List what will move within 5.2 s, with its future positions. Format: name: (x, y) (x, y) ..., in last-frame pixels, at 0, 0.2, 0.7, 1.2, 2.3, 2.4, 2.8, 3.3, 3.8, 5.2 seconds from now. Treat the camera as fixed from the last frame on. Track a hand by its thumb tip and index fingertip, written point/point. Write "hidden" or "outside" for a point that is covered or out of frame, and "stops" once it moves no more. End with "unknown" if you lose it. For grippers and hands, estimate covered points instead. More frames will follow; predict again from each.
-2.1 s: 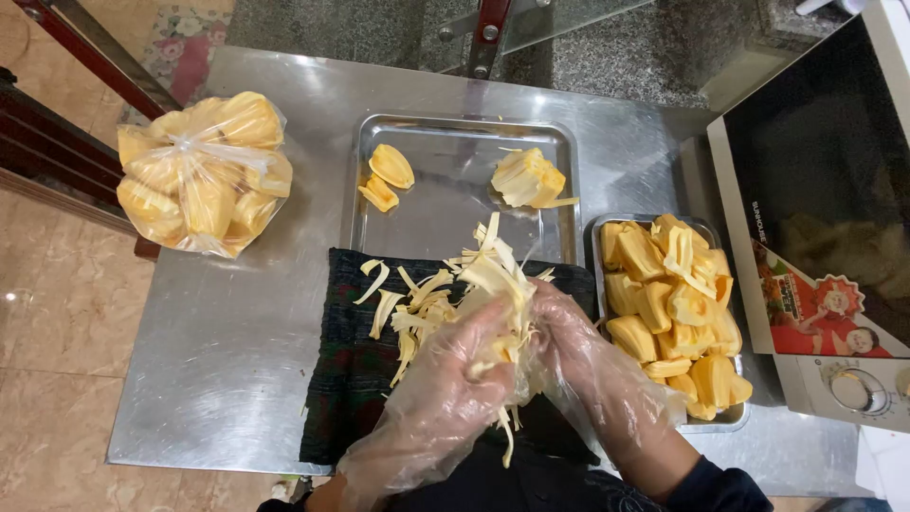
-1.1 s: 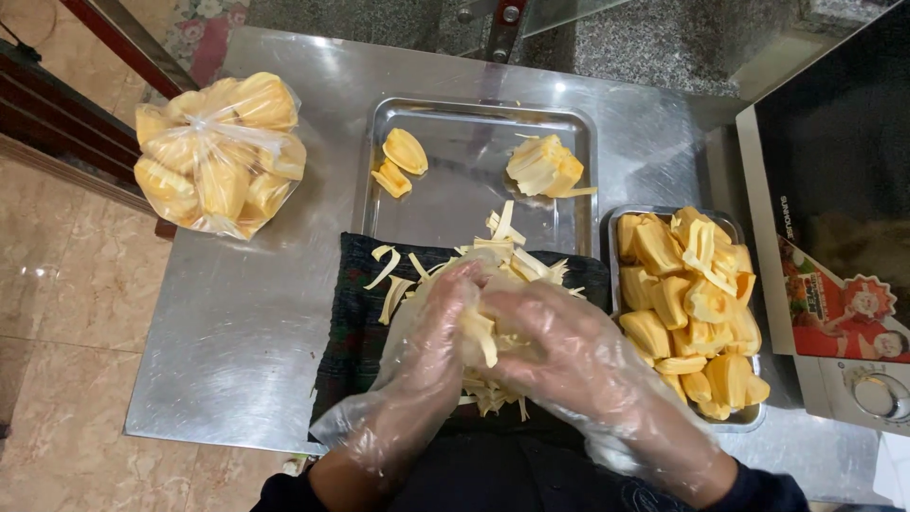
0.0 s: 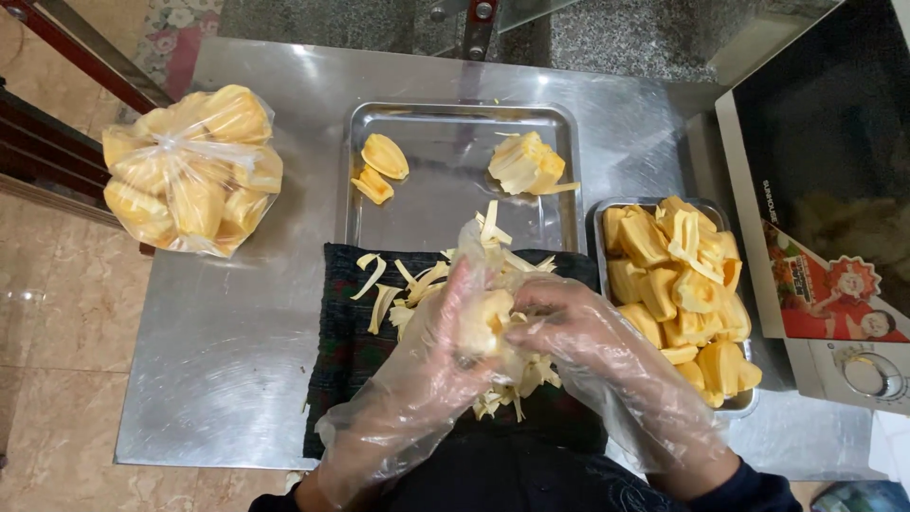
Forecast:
yellow jackfruit pod: (485, 321) (490, 326) (503, 314) (460, 319) (488, 301) (488, 303) (486, 305) (478, 346) (470, 309) (486, 290)
left hand: (505, 357)/(464, 265) (505, 363)/(462, 254) (491, 329)/(491, 288) (445, 295)/(467, 286) (475, 297)/(480, 264) (473, 298)/(480, 267) (478, 309)/(475, 273) (461, 325)/(494, 301) (448, 294)/(471, 288) (467, 295)/(486, 267)
right hand: (505, 335)/(508, 330) (523, 325)/(537, 328) (539, 317)/(524, 304) (561, 292)/(558, 272) (511, 314)/(508, 295) (516, 313)/(511, 303) (520, 320)/(521, 320) (554, 278)/(547, 285) (540, 331)/(536, 265) (512, 314)/(515, 295)

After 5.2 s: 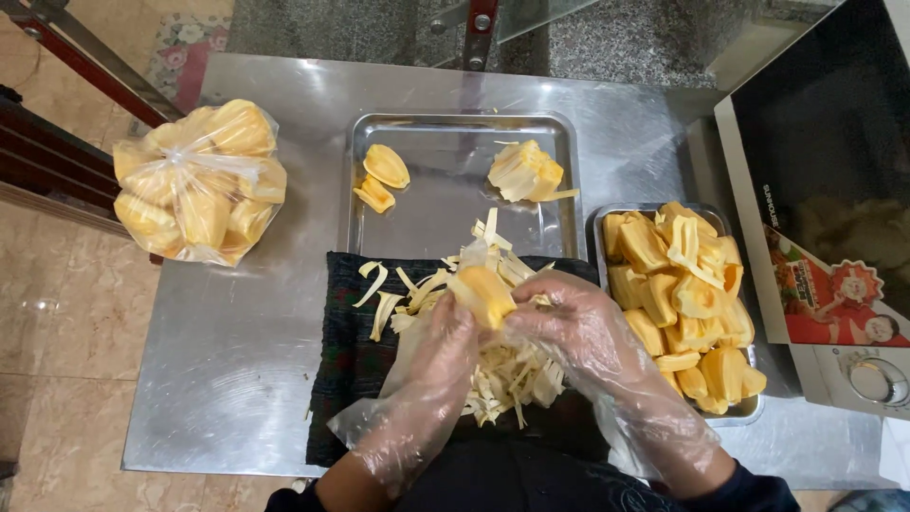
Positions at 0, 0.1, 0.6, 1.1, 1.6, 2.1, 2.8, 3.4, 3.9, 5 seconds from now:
yellow jackfruit pod: (482, 296) (480, 299) (475, 312) (476, 318) (477, 320) (478, 319) (484, 327) (477, 354) (486, 343) (502, 359)
left hand: (463, 301)/(483, 273) (470, 314)/(473, 281) (483, 314)/(473, 275) (480, 322)/(471, 282) (487, 331)/(476, 286) (474, 320)/(478, 280) (483, 332)/(491, 290) (466, 347)/(497, 312) (488, 377)/(484, 267) (493, 388)/(515, 278)
right hand: (508, 320)/(511, 301) (510, 323)/(509, 307) (514, 344)/(510, 334) (506, 347)/(508, 336) (508, 347)/(512, 343) (516, 345)/(512, 340) (528, 341)/(525, 356) (544, 316)/(549, 320) (516, 335)/(506, 316) (530, 356)/(523, 348)

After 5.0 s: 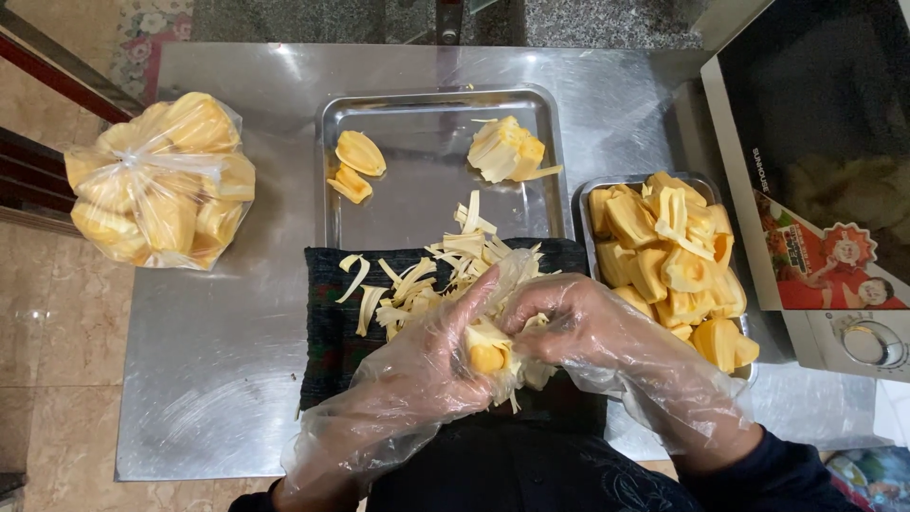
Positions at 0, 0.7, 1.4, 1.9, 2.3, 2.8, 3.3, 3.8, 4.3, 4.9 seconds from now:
yellow jackfruit pod: (488, 351) (493, 356) (488, 323) (452, 293) (420, 261) (457, 261) (475, 271) (468, 300) (456, 272) (471, 283)
left hand: (479, 382)/(497, 266) (489, 384)/(508, 272) (502, 370)/(482, 275) (442, 285)/(467, 251) (395, 257)/(432, 243) (442, 267)/(425, 219) (464, 273)/(457, 223) (468, 282)/(486, 250) (453, 278)/(451, 220) (480, 325)/(467, 232)
right hand: (515, 347)/(509, 339) (515, 351)/(524, 352) (546, 304)/(552, 296) (545, 301)/(552, 302) (532, 284)/(542, 273) (489, 284)/(494, 264) (495, 285)/(507, 275) (516, 229)/(527, 240) (502, 286)/(498, 271) (496, 274)/(498, 274)

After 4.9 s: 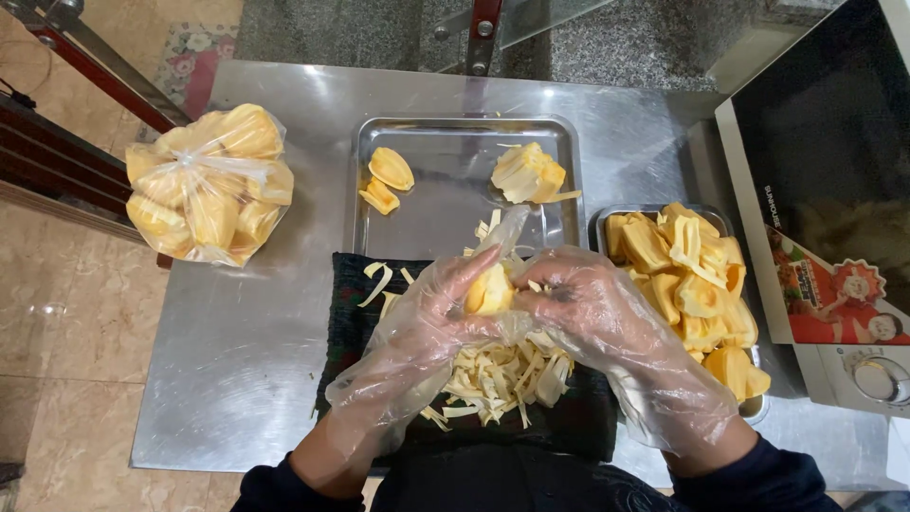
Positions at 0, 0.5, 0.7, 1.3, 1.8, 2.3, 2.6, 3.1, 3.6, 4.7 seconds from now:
yellow jackfruit pod: (489, 290) (454, 262) (424, 269) (424, 282) (434, 289) (438, 304) (448, 316) (426, 309) (452, 304) (480, 325)
left hand: (494, 331)/(488, 243) (487, 265)/(470, 208) (393, 252)/(418, 235) (398, 259)/(433, 240) (423, 292)/(437, 237) (413, 309)/(467, 264) (458, 291)/(480, 264) (422, 273)/(467, 249) (507, 310)/(488, 280) (459, 299)/(514, 276)
right hand: (513, 283)/(515, 283) (538, 264)/(535, 273) (538, 285)/(542, 295) (553, 305)/(538, 288) (483, 331)/(494, 296) (534, 280)/(535, 280) (520, 303)/(519, 299) (576, 295)/(579, 301) (537, 321)/(522, 310) (527, 315)/(510, 292)

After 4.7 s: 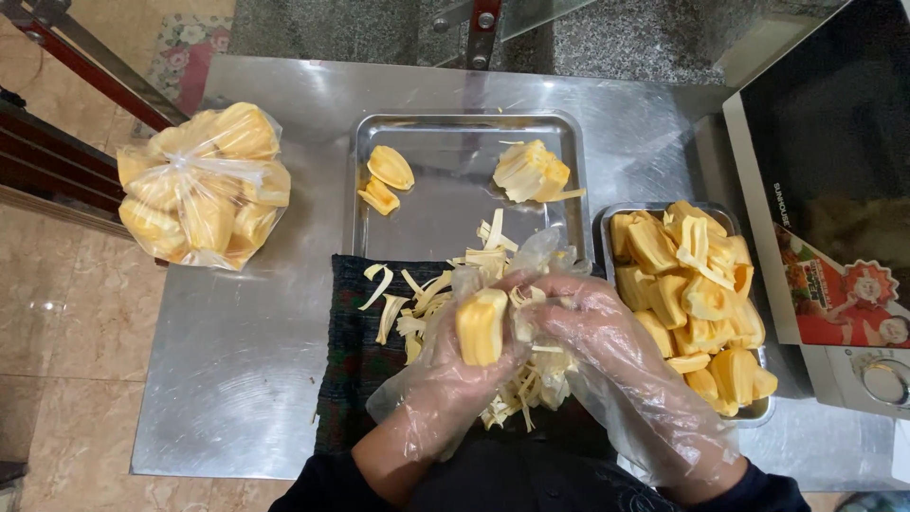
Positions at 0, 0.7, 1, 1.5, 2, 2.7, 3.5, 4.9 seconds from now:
yellow jackfruit pod: (481, 326) (428, 294) (402, 299) (422, 326) (395, 290) (443, 346) (443, 293) hidden
left hand: (459, 299)/(515, 275) (421, 271)/(456, 240) (394, 273)/(426, 245) (412, 285)/(448, 272) (376, 259)/(416, 246) (459, 296)/(486, 312) (431, 275)/(449, 247) (551, 358)/(457, 271)
right hand: (529, 315)/(511, 291) (559, 311)/(597, 328) (560, 302)/(566, 269) (514, 356)/(533, 249) (514, 387)/(498, 320) (557, 369)/(561, 261) (516, 339)/(522, 309) (525, 378)/(495, 377)

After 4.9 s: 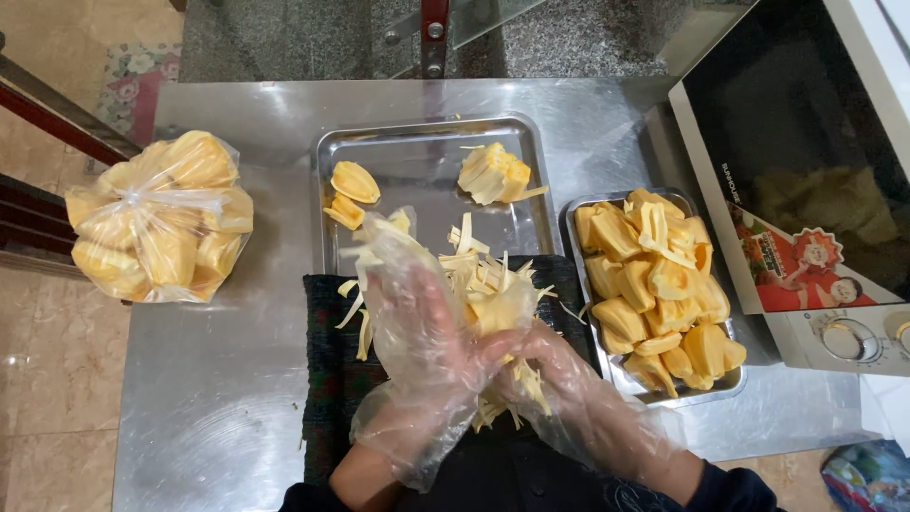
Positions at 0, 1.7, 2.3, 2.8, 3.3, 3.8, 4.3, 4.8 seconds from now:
yellow jackfruit pod: hidden (732, 317) (711, 338) (717, 338) (717, 338) hidden hidden hidden
right hand: (507, 370)/(478, 373) (747, 354)/(768, 371) (681, 359)/(702, 344) (752, 333)/(755, 341) (854, 312)/(870, 322) (610, 197)/(610, 153) (509, 189)/(522, 164) (504, 179)/(514, 164)

